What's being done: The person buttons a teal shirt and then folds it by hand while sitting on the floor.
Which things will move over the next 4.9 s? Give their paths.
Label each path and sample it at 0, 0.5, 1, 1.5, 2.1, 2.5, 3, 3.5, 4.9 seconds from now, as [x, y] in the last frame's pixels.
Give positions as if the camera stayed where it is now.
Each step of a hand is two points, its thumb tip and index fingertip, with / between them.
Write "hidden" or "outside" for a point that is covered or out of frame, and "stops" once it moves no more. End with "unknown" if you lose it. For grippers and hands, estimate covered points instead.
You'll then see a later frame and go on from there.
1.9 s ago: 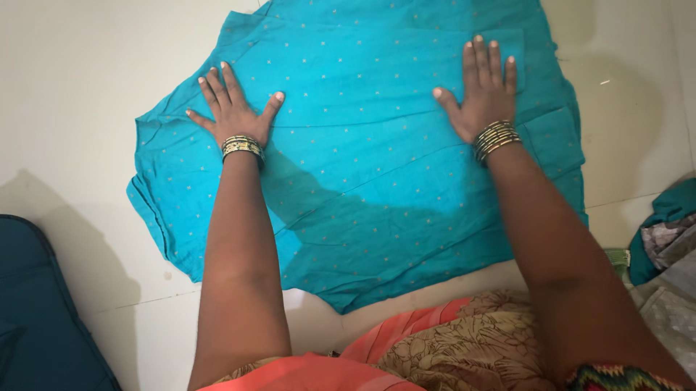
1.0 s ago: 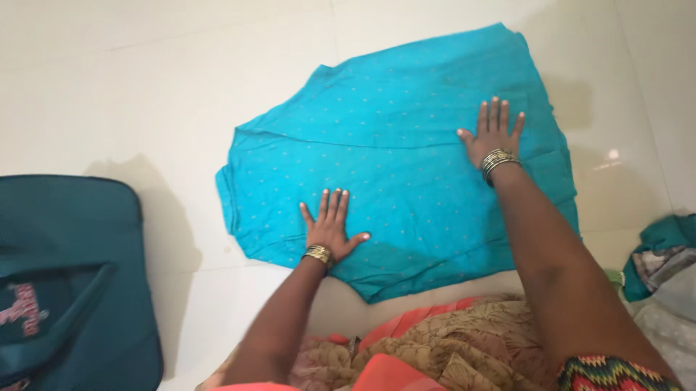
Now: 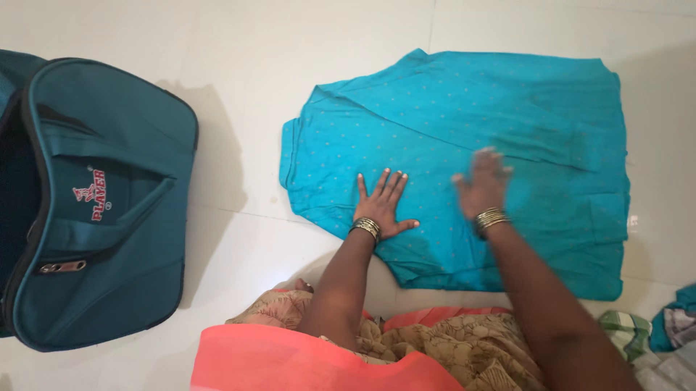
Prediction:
teal dotted shirt: [462, 174] [462, 174] [462, 174] [458, 165] [453, 162] [454, 163] [453, 164] [452, 165] [446, 165]
left hand: [419, 225]/[404, 175] [383, 213]/[377, 171] [269, 190]/[264, 192] [299, 195]/[286, 162] [313, 192]/[303, 186] [318, 211]/[308, 207] [315, 213]/[303, 206] [312, 212]/[300, 205] [419, 248]/[405, 195]
right hand: [459, 177]/[484, 152] [420, 185]/[444, 154] [419, 182]/[442, 152] [420, 181]/[441, 150] [421, 178]/[441, 148] [422, 177]/[443, 147] [421, 178]/[442, 147] [421, 179]/[445, 147] [528, 207]/[549, 182]

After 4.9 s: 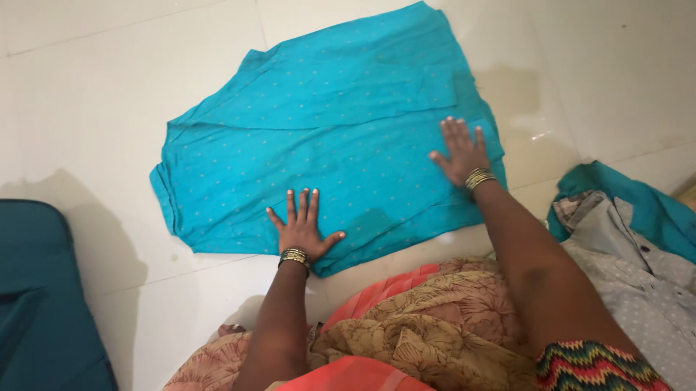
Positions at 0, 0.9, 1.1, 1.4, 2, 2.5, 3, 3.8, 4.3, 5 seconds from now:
right hand: [433, 155]/[443, 124] [485, 142]/[496, 135] [486, 141]/[496, 137] [488, 141]/[496, 137] [493, 141]/[498, 139] [431, 135]/[433, 126] [326, 201]/[323, 168] [421, 134]/[432, 105] [425, 135]/[436, 112] [493, 149]/[498, 142]

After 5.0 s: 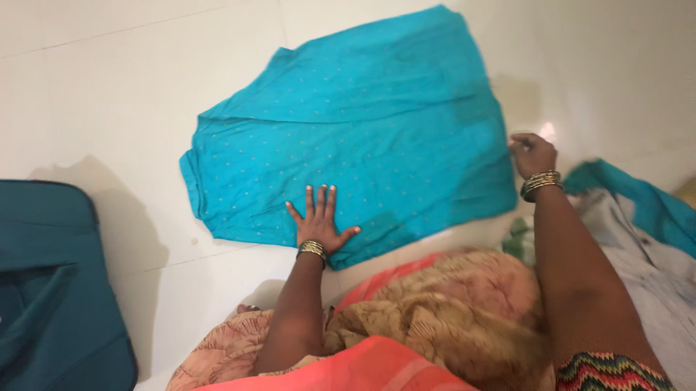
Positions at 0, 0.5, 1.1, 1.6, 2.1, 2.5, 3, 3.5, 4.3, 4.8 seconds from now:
left hand: [360, 230]/[330, 187] [305, 219]/[297, 204] [288, 248]/[286, 230] [289, 241]/[287, 234] [278, 207]/[272, 204] [279, 212]/[270, 210] [355, 204]/[347, 175] [364, 212]/[339, 176] [364, 213]/[337, 176] [360, 218]/[338, 184]
right hand: [505, 146]/[510, 139] [510, 225]/[512, 203] [514, 216]/[513, 204] [549, 168]/[543, 158] [502, 108]/[509, 105] [491, 110]/[500, 108] [487, 108]/[493, 106] [491, 102]/[504, 100] [423, 162]/[420, 131] [452, 165]/[454, 133]

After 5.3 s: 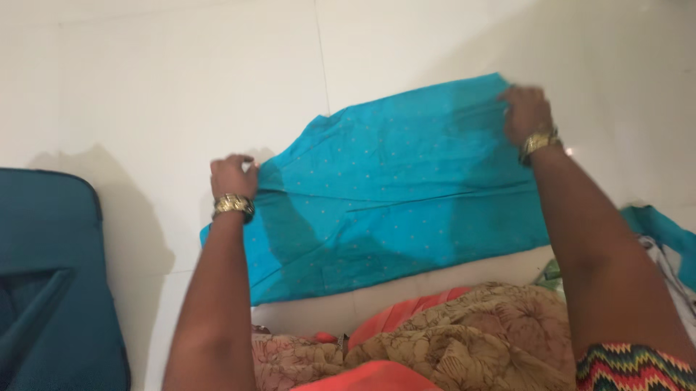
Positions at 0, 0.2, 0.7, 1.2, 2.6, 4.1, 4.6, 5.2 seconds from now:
teal dotted shirt: [391, 195] [379, 176] [380, 197] [382, 227] [379, 220] stops
left hand: [258, 167]/[252, 162] [264, 161]/[259, 145] [259, 176]/[261, 173] [339, 199]/[323, 179] [353, 205]/[329, 180] [347, 215]/[341, 198] stops
right hand: [510, 112]/[500, 101] [497, 95]/[481, 73] [528, 120]/[519, 115] [541, 168]/[534, 160] [510, 189]/[522, 176] [508, 168]/[519, 165] [507, 175]/[517, 175] [513, 177]/[519, 170]

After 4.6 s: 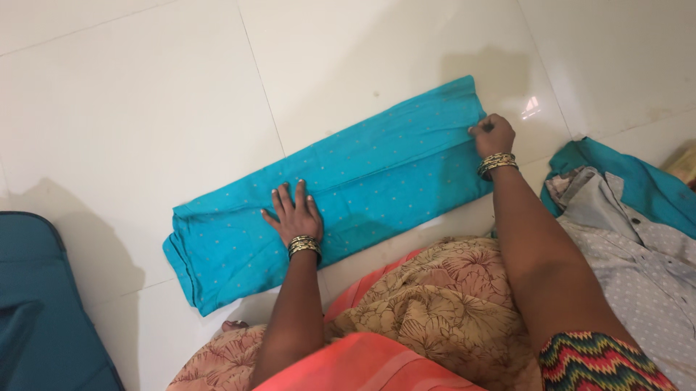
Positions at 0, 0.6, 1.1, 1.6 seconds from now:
right hand: [471, 129]/[481, 128] [476, 130]/[481, 122] [484, 142]/[474, 129] [473, 134]/[477, 130]

